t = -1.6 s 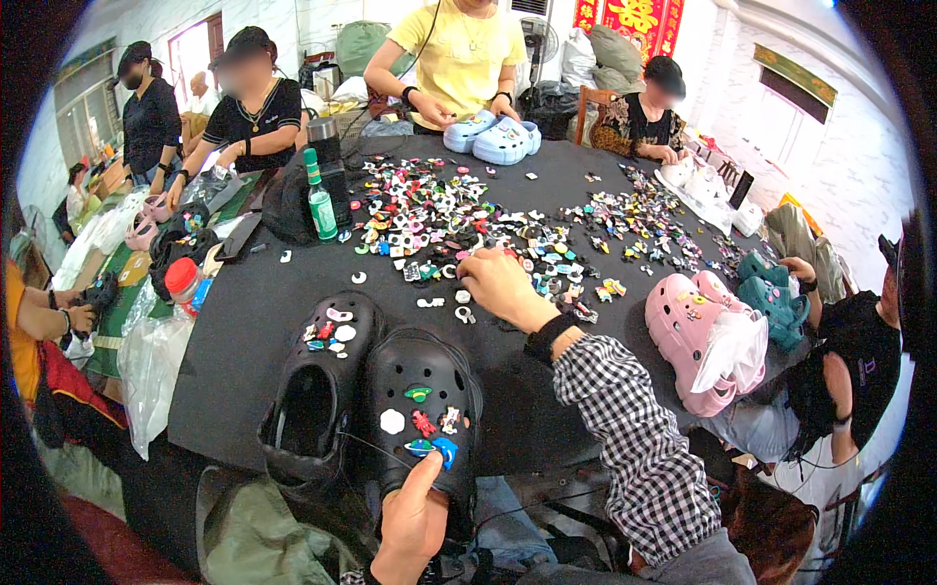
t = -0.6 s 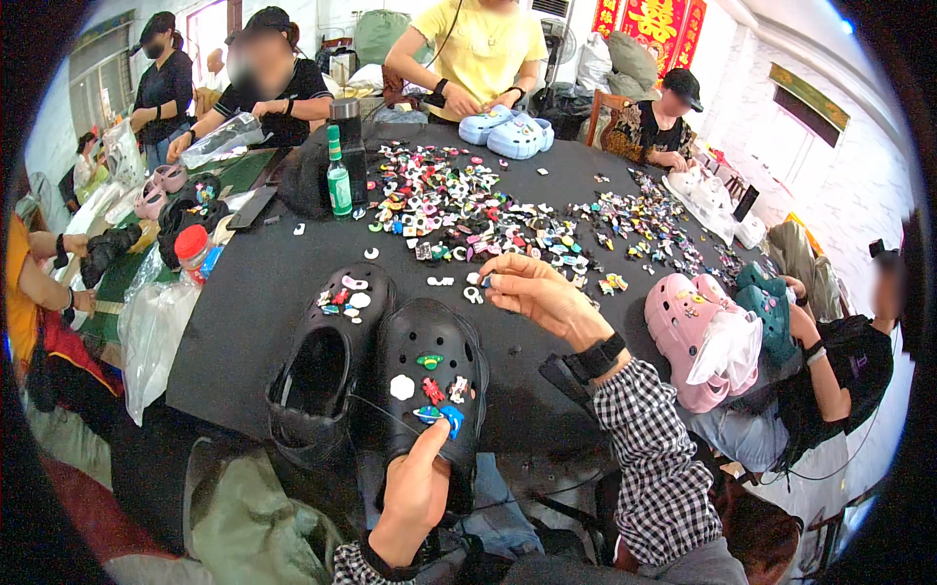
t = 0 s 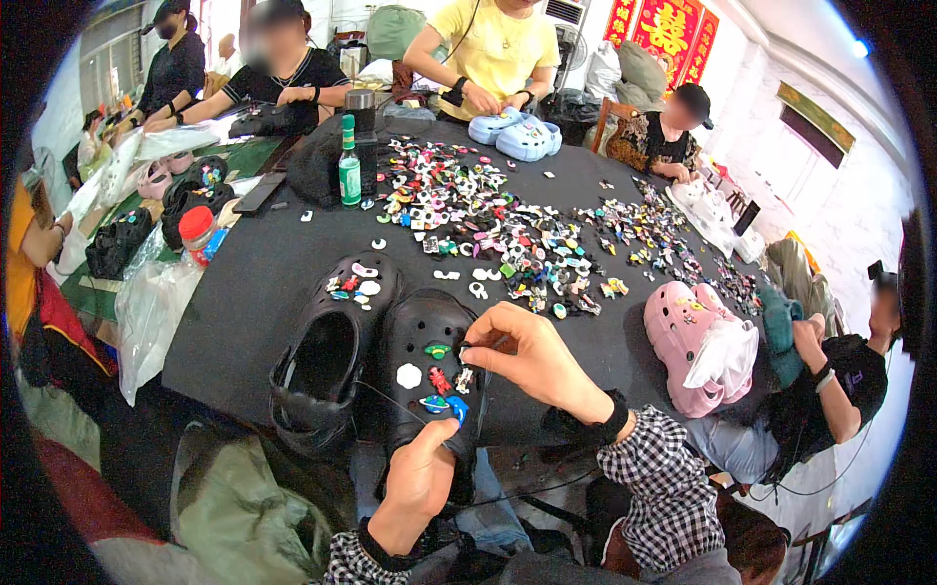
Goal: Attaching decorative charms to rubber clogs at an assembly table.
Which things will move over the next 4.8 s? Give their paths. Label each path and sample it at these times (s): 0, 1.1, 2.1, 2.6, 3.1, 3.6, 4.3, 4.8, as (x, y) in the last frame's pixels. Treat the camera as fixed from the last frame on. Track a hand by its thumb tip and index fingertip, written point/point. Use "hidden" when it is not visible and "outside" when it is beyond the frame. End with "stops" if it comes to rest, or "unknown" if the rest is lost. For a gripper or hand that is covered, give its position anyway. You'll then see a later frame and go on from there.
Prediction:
black rubber clog with green charm: (432, 380) (433, 380) (421, 384) (424, 384) (436, 390) (439, 388) (439, 393) (442, 397)
blue and white charm: (464, 352) (452, 355) hidden hidden hidden (451, 367) hidden hidden
left hand: (451, 422)/(454, 395) (453, 423)/(459, 408) (436, 431)/(436, 426) (442, 437)/(447, 436) (453, 444)/(462, 419) (456, 448)/(461, 454) (456, 456)/(466, 449) (461, 471)/(472, 451)
right hand: (468, 355)/(473, 344) (459, 359)/(464, 304) (448, 372)/(441, 282) (443, 369)/(435, 285) (448, 364)/(441, 281) (458, 374)/(433, 284) (456, 373)/(400, 305) (453, 372)/(402, 297)

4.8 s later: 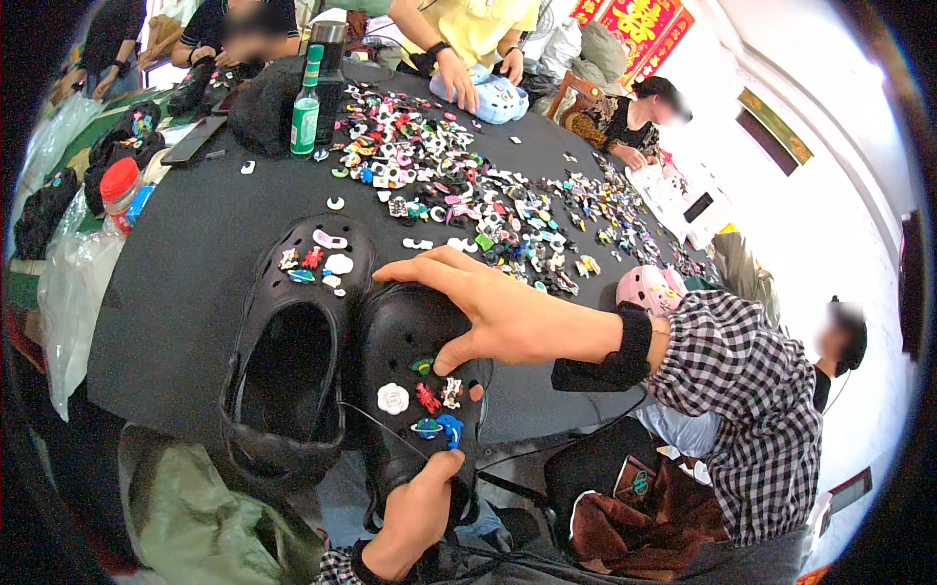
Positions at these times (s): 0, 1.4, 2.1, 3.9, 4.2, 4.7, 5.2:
black rubber clog with green charm: (420, 389) (418, 384) (414, 388) (398, 389) (400, 387) (395, 386) (404, 384)
blue and white charm: hidden (456, 366) (435, 361) (423, 368) (429, 368) (421, 370) (431, 366)
left hand: (449, 472)/(460, 448) (439, 458)/(447, 440) (442, 447)/(441, 405) (433, 453)/(421, 408) (438, 451)/(427, 404) (424, 457)/(422, 431) (434, 448)/(435, 424)
right hand: (451, 368)/(388, 276) (462, 377)/(410, 265) (556, 227)/(548, 203) (442, 214)/(435, 211) (458, 210)/(446, 206) (436, 209)/(429, 199) (444, 207)/(436, 201)

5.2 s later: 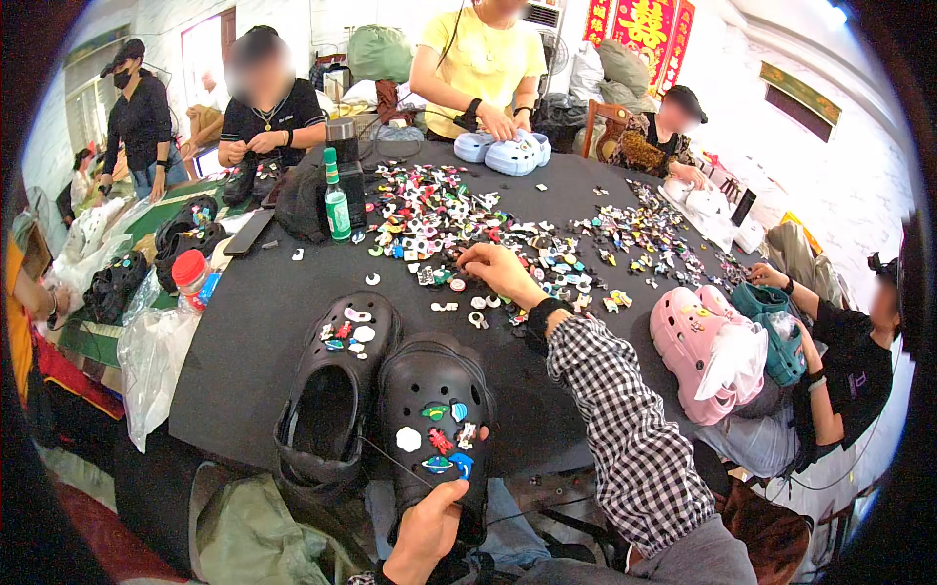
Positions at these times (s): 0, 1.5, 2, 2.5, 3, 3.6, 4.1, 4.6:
black rubber clog with green charm: (435, 427) (436, 421) (451, 439) (441, 444) (437, 449) (424, 447) (422, 450) (445, 430)
black rubber clog with pink charm: (334, 388) (334, 388) (334, 388) (336, 384) (341, 386) (333, 402) (310, 406) (346, 414)
blue and white charm: (458, 411) (456, 387) hidden hidden hidden hidden hidden hidden
small dark charm: (460, 266) (467, 350) hidden hidden hidden hidden hidden hidden
left hand: (460, 481)/(464, 461) (467, 445)/(475, 416) (435, 511)/(451, 456) (325, 415)/(318, 399) (356, 488)/(336, 443) (385, 506)/(358, 453) (294, 442)/(320, 418) (345, 477)/(357, 462)
right hand: (471, 269)/(464, 264) (480, 356)/(467, 340) (441, 391)/(432, 383) (437, 391)/(427, 381) (444, 383)/(435, 375) (445, 397)/(417, 393) (448, 421)/(429, 396) (468, 380)/(453, 366)

